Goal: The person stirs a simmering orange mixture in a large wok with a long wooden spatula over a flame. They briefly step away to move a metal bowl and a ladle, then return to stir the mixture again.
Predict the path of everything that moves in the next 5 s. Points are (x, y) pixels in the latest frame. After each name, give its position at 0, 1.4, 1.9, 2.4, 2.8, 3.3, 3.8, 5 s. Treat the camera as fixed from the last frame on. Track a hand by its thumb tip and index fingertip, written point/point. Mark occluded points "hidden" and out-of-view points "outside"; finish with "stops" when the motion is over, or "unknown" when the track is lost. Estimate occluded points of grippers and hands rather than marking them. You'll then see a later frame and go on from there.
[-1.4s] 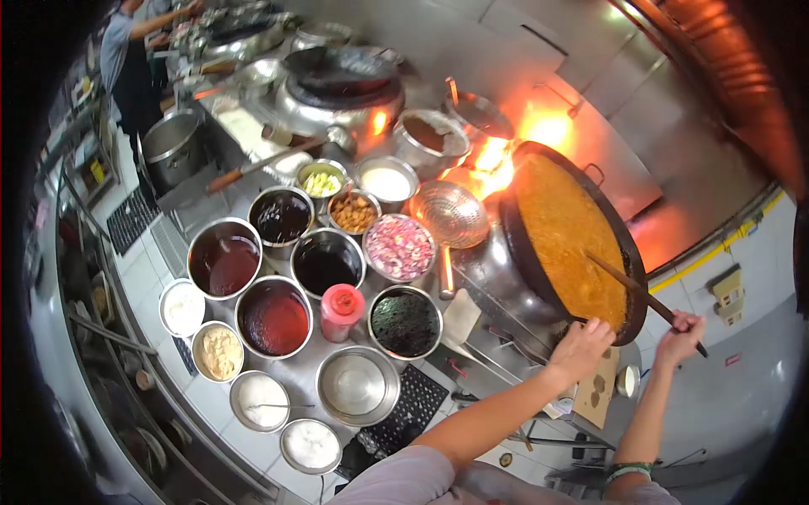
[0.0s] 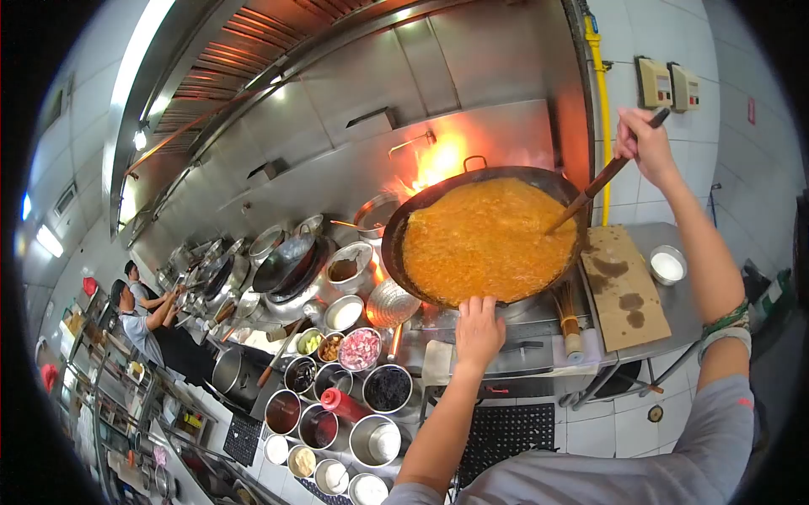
long wooden-handled metal spatula: (599, 183) (576, 238) (616, 195) (630, 197) (638, 205) (592, 213) (602, 190) (584, 180)
left hand: (501, 320)/(493, 300) (505, 318)/(493, 300) (511, 310)/(493, 301) (505, 305)/(491, 302) (510, 305)/(495, 298) (504, 306)/(484, 300) (490, 314)/(467, 304) (508, 303)/(494, 296)
right hand: (622, 108)/(631, 137) (569, 224)/(572, 238) (616, 140)/(615, 159) (658, 106)/(661, 126) (638, 186)/(634, 203) (597, 203)/(592, 215) (605, 167)/(601, 166) (591, 122)/(591, 141)

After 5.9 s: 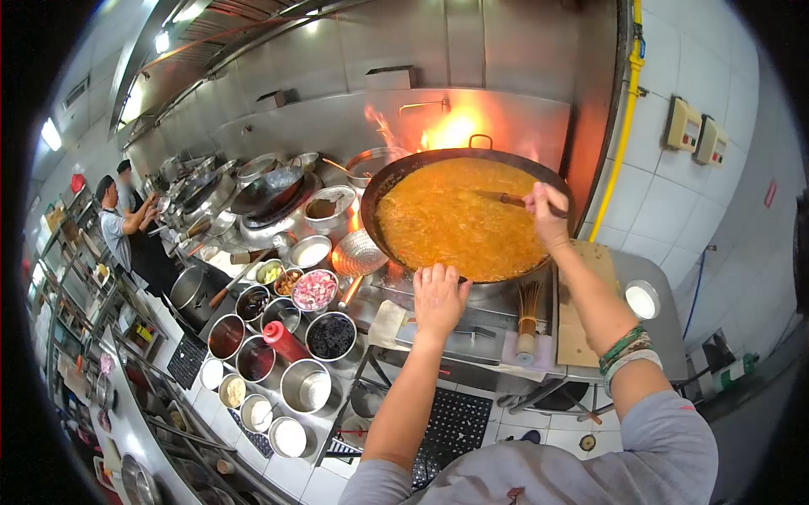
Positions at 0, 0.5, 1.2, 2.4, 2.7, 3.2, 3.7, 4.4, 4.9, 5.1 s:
long wooden-handled metal spatula: (509, 199) (561, 180) (574, 173) (523, 190) (550, 184) (587, 179) (563, 197) (490, 195) (536, 189) (555, 187)
right hand: (537, 184)/(531, 204) (592, 124)/(595, 151) (633, 108)/(632, 128) (543, 181)/(539, 199) (587, 148)/(585, 174) (654, 91)/(658, 111) (638, 161)/(632, 179) (513, 205)/(507, 221) (583, 166)/(579, 187) (609, 150)/(607, 174)

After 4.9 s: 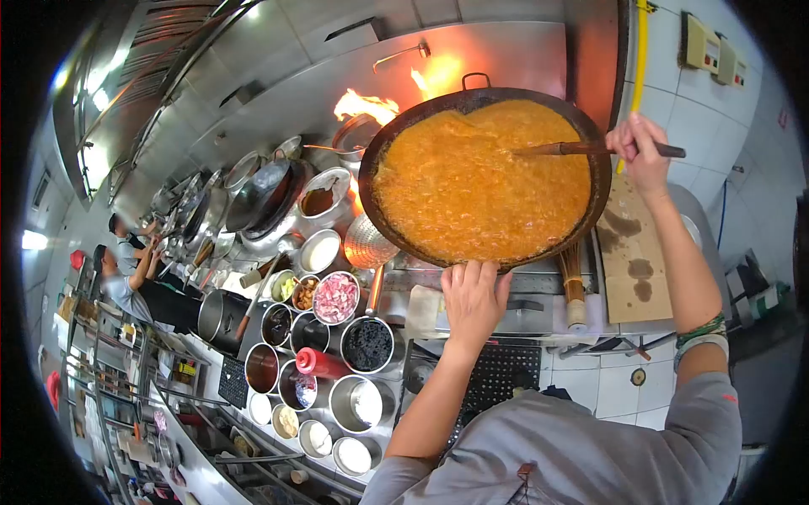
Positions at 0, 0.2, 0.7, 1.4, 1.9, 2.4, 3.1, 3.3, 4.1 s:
long wooden-handled metal spatula: (579, 148) (604, 144) (637, 131) (602, 150) (544, 164) (526, 164) (615, 163) (632, 149) (624, 127)
right hand: (635, 114)/(632, 142) (667, 95)/(667, 126) (710, 25)/(721, 52) (693, 95)/(692, 118) (625, 157)/(610, 178) (563, 169)/(555, 192) (687, 119)/(689, 152) (709, 85)/(712, 116) (698, 65)/(696, 84)

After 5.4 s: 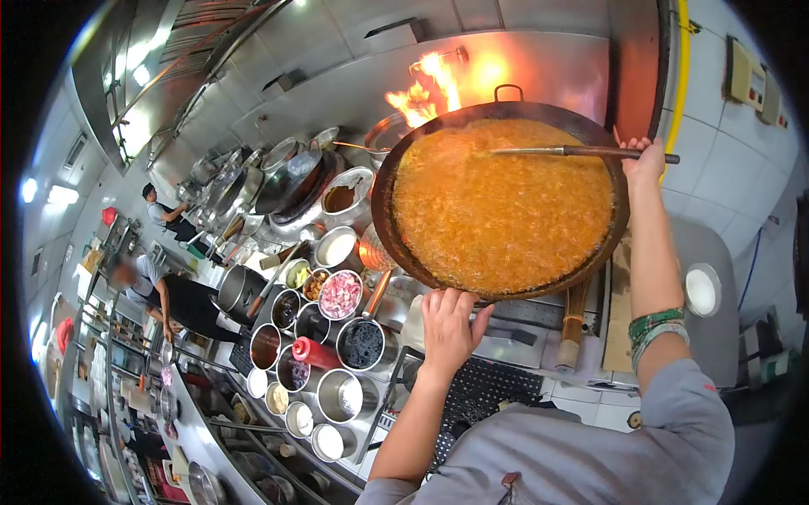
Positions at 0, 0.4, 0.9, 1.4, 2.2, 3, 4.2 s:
long wooden-handled metal spatula: (566, 150) (554, 180) (536, 234) (573, 268) (609, 299) (582, 299) (607, 279)
right hand: (657, 140)/(646, 141) (649, 177)/(643, 182) (663, 260)/(657, 267) (713, 288)/(704, 301) (757, 310)/(751, 324) (742, 319)/(737, 335) (783, 331)/(764, 347)

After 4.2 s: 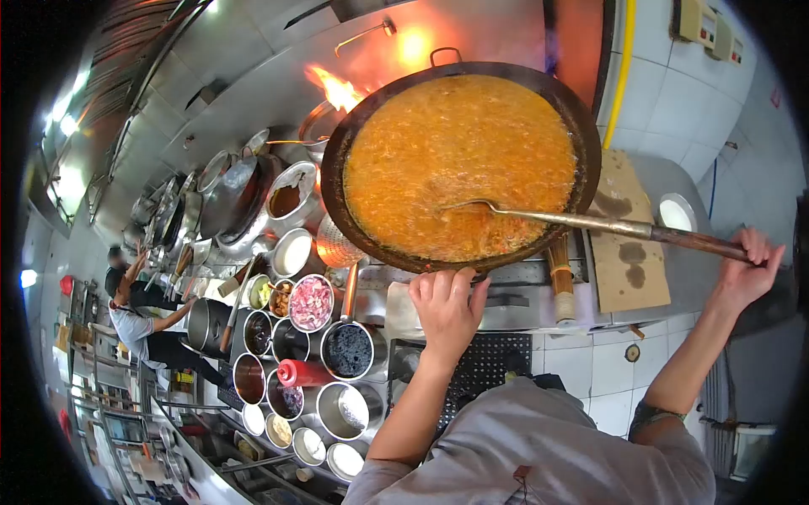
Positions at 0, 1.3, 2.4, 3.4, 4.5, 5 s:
long wooden-handled metal spatula: (594, 223) (535, 138) (639, 134) (501, 166) (625, 139) (581, 157)
left hand: (484, 281)/(471, 273) (486, 288)/(469, 274) (485, 286)/(470, 271) (487, 285)/(470, 272) (484, 289)/(467, 277) (500, 367)/(489, 343)
right hand: (778, 246)/(763, 262) (594, 109)/(588, 147) unknown

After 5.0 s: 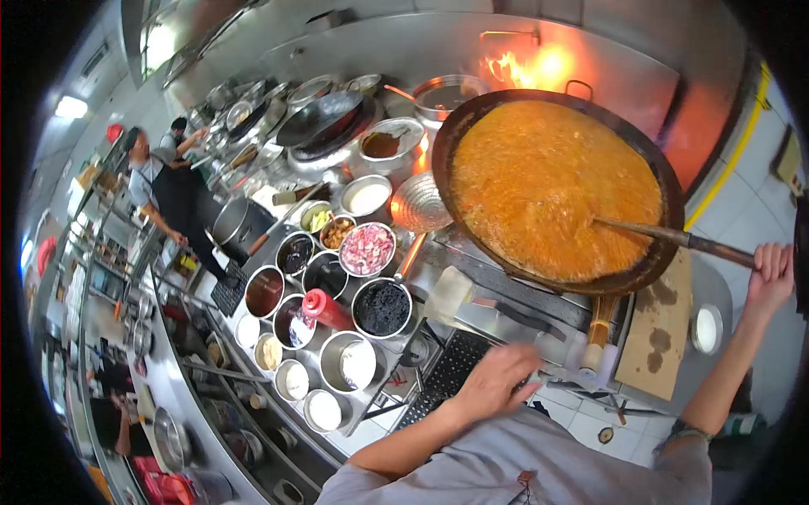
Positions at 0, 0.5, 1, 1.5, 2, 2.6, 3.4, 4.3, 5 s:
long wooden-handled metal spatula: (670, 235) (597, 209) (660, 169) (694, 158) (687, 160) (569, 222) (617, 207) (596, 199) (565, 209)
left hand: (535, 382)/(537, 356) (506, 372)/(503, 352) (502, 366)/(497, 349) (461, 420)/(454, 414) outside outside (236, 468)/(220, 469) (231, 450)/(214, 453) (231, 448)/(214, 448)
right hand: (789, 245)/(782, 271) (695, 233)/(681, 252) (714, 153)/(713, 176) (758, 114)/(766, 132) (763, 143)/(756, 113) (651, 197)/(637, 218) (701, 172)/(693, 203) (723, 151)/(710, 178) (633, 198)/(620, 229)

